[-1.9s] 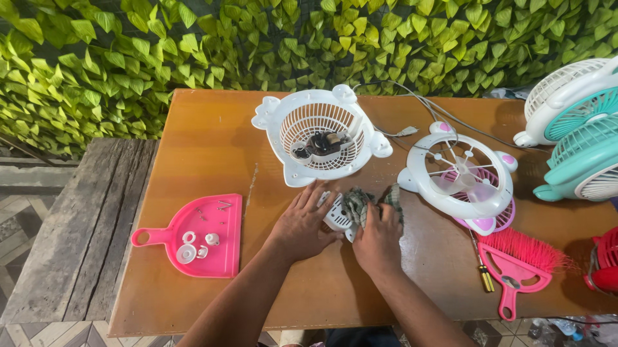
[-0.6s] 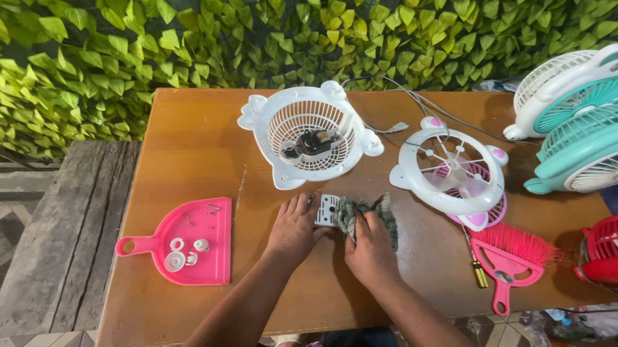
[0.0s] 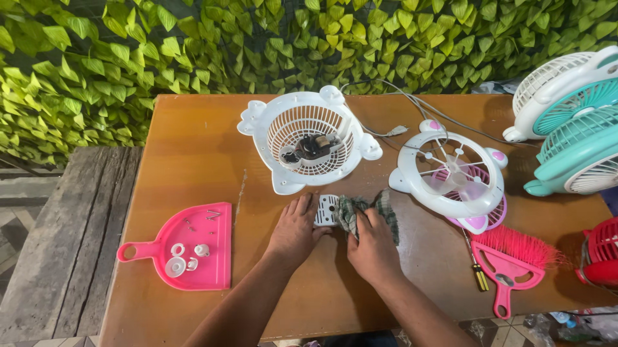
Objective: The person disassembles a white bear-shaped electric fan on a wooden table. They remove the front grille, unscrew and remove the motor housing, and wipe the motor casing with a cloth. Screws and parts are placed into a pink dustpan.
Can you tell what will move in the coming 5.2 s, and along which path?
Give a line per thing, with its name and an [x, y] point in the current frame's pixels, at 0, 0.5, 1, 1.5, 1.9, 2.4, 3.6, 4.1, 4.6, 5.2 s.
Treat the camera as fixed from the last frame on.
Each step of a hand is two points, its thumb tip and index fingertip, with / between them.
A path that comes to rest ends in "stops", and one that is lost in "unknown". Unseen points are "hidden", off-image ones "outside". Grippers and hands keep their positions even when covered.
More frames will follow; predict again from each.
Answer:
white slotted motor casing: [328, 211] [327, 211] [319, 215] [313, 213] [312, 213] [319, 212] [315, 216] [311, 219] [313, 219] [318, 224]
grey-green checked cloth: [365, 213] [364, 212] [346, 199] [340, 201] [346, 199] [342, 209] [344, 203] [344, 203] [340, 213] [343, 212]
left hand: [330, 232]/[315, 193] [329, 233]/[314, 194] [320, 232]/[316, 204] [313, 236]/[306, 195] [310, 233]/[305, 206] [308, 230]/[309, 210] [311, 234]/[306, 212] [312, 234]/[307, 211] [301, 255]/[299, 232] [309, 235]/[317, 190]
right hand: [352, 235]/[355, 210] [350, 232]/[355, 210] [331, 216]/[338, 194] [320, 218]/[334, 199] [320, 213]/[331, 188] [320, 226]/[325, 195] [327, 218]/[332, 187] [324, 222]/[323, 197] [312, 231]/[338, 200] [339, 236]/[343, 212]

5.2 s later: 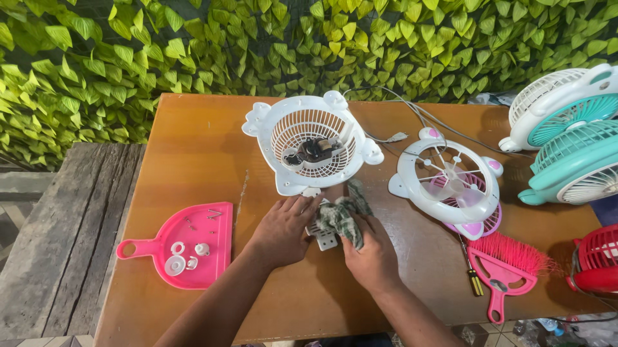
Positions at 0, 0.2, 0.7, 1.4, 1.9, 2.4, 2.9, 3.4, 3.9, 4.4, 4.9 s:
white slotted motor casing: [320, 227] [323, 215] [321, 219] [320, 231] [317, 227] [311, 227] [325, 239] [327, 241] [322, 243] [327, 237] [330, 236]
grey-green checked cloth: [345, 215] [348, 230] [363, 240] [366, 233] [346, 208] [338, 218] [344, 213] [389, 225] [389, 225] [389, 225] [376, 219]
left hand: [310, 237]/[319, 192] [313, 239]/[321, 199] [319, 240]/[317, 198] [312, 218]/[311, 216] [312, 253]/[298, 217] [302, 250]/[299, 221] [313, 258]/[305, 225] [318, 268]/[308, 222] [313, 260]/[300, 224] [303, 266]/[304, 237] [316, 265]/[304, 233]
right hand: [340, 239]/[345, 215] [343, 269]/[342, 231] [345, 278]/[339, 242] [363, 251]/[367, 232] [340, 230]/[341, 207] [324, 247]/[325, 241] [353, 230]/[354, 225] [326, 210]/[324, 202] [316, 206]/[320, 205] [230, 216]/[233, 199] [380, 234]/[391, 219]

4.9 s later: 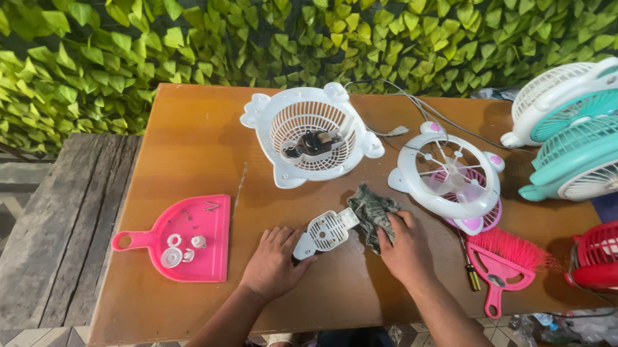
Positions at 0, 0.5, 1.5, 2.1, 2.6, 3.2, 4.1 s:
white slotted motor casing: [327, 231] [307, 243] [329, 232] [328, 235] [326, 233] [314, 241] [308, 244]
grey-green checked cloth: [374, 214] [329, 220] [366, 216] [363, 228] [363, 248] [373, 237] [334, 231]
left hand: [314, 260]/[302, 228] [307, 261]/[303, 227] [313, 259]/[305, 228] [311, 259]/[304, 229] [303, 236]/[280, 208] [321, 262]/[299, 218] [315, 268]/[302, 224]
right hand: [378, 230]/[389, 215] [325, 249]/[324, 246] [366, 212]/[370, 199] [357, 218]/[353, 214] [357, 244]/[357, 240] [366, 227]/[366, 221] [353, 240]/[346, 216]

